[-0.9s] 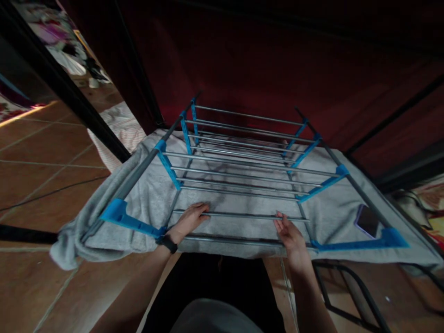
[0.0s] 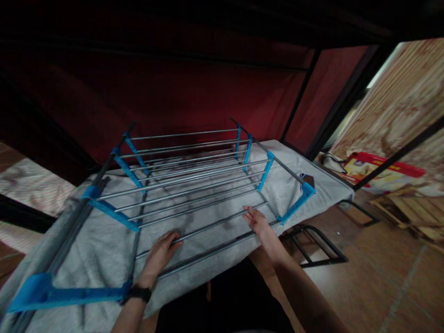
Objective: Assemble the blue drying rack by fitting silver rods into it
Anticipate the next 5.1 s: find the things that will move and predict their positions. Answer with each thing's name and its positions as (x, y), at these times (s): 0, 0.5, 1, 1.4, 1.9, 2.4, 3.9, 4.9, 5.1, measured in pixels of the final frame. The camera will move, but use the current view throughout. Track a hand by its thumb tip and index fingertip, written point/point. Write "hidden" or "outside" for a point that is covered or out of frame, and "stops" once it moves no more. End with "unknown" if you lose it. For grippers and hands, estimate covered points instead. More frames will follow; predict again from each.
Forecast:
silver metal rod: (214, 224) (216, 222) (217, 221) (215, 222) (213, 223) (208, 226) (219, 237) (222, 205) (228, 192)
left hand: (181, 242)/(181, 240) (182, 241)/(178, 240) (182, 241)/(177, 239) (182, 242)/(176, 239) (182, 241)/(177, 239) (179, 241)/(179, 237) (162, 264)/(164, 259) (188, 236)/(189, 233) (194, 231)/(195, 222)
right hand: (249, 208)/(253, 211) (249, 206)/(251, 208) (251, 206)/(250, 207) (251, 207)/(252, 208) (247, 206)/(251, 209) (246, 208)/(250, 209) (274, 216)/(274, 212) (221, 202)/(219, 199) (223, 189)/(221, 184)

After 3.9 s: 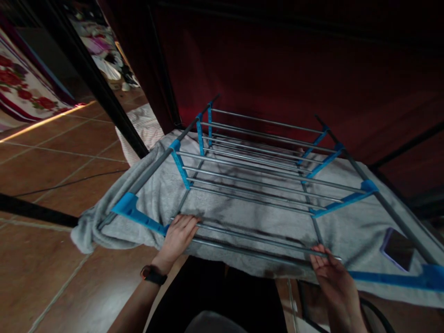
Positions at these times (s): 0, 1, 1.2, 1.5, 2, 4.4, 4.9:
silver metal rod: (251, 237) (276, 212) (293, 203) (313, 198) (269, 196) (254, 225) (248, 231)
left hand: (197, 227)/(200, 224) (227, 219)/(228, 217) (234, 218)/(238, 210) (234, 216)/(237, 209) (221, 206)/(217, 198) (182, 206)/(181, 203) (177, 214)/(180, 210)
right hand: (326, 256)/(327, 252) (285, 212)/(281, 207) (303, 202)/(300, 194) (309, 197)/(305, 187) (269, 203)/(262, 189) (333, 241)/(341, 243) (325, 244)/(331, 247)

